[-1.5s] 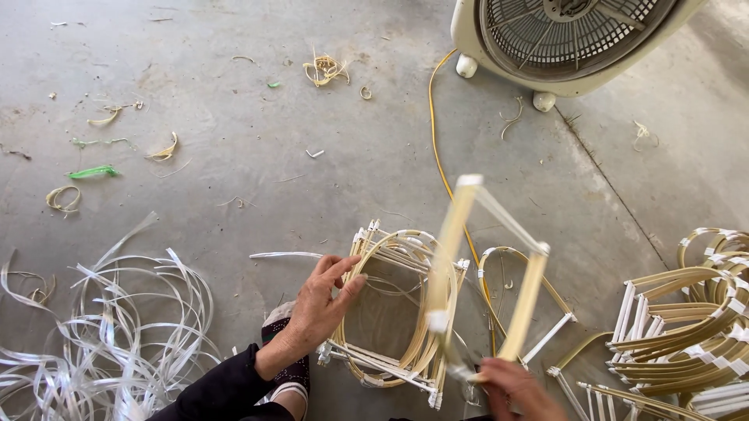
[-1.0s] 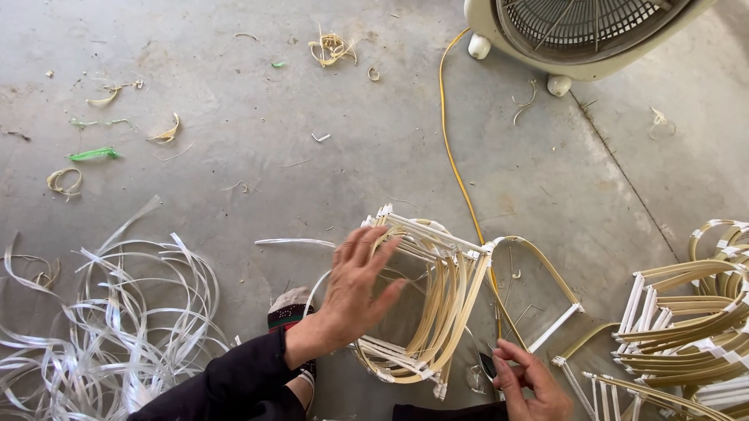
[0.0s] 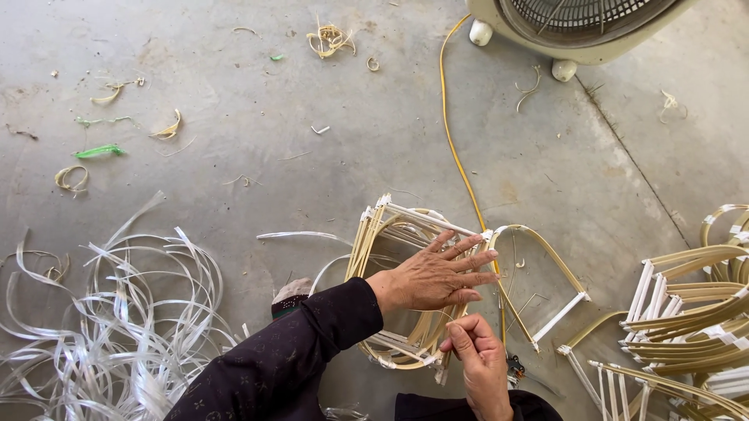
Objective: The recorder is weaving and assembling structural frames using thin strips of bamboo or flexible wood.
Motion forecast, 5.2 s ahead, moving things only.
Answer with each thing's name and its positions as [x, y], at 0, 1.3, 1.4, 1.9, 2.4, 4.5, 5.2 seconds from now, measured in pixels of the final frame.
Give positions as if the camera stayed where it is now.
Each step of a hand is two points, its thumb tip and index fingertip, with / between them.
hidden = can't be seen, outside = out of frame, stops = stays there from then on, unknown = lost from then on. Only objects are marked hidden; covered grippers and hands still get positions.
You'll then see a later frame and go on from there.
arched bamboo frame with white crossbar: [415, 287] [418, 263] [419, 263] [412, 273] [424, 288] [407, 277] [407, 277]
white plastic tying strip: [324, 269] [324, 269] [324, 269] [324, 269] [324, 269] [342, 262] [320, 283]
left hand: [478, 300]/[496, 277] [486, 291]/[504, 273] [487, 291]/[505, 273] [482, 295]/[505, 275] [487, 304]/[502, 283] [334, 273]/[330, 262] [269, 290]/[276, 285]
right hand: [453, 331]/[447, 334] outside outside outside outside [479, 299]/[480, 279] [379, 277]/[378, 272]

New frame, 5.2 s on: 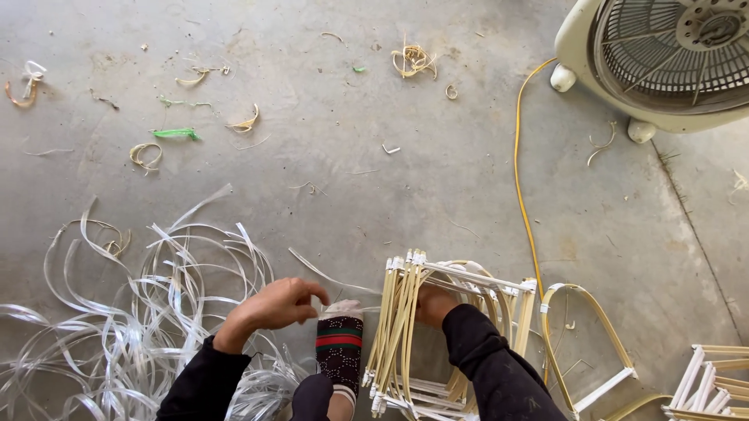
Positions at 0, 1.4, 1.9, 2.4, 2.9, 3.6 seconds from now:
white plastic tying strip: [357, 309] [346, 305] [420, 318] [427, 323] [419, 349] [415, 317]
left hand: [309, 311]/[316, 306] [293, 295]/[309, 301] [363, 302]/[386, 293] [422, 335]/[426, 333] [426, 348]/[435, 346] [373, 314]/[383, 322]
right hand: [414, 311]/[413, 305] [438, 328]/[440, 329] [472, 341]/[449, 321] [434, 326]/[429, 309] [418, 347]/[417, 318] [457, 307]/[457, 313]

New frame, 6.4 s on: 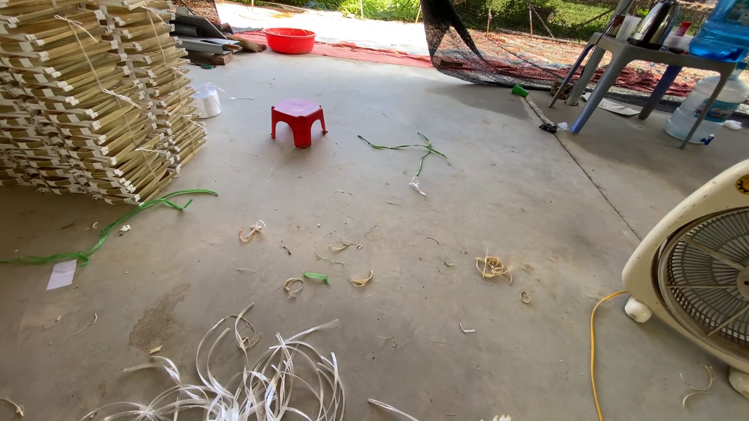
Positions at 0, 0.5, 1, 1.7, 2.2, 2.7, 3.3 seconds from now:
white plastic tying strip: [392, 409] [392, 409] [392, 409] outside outside outside outside

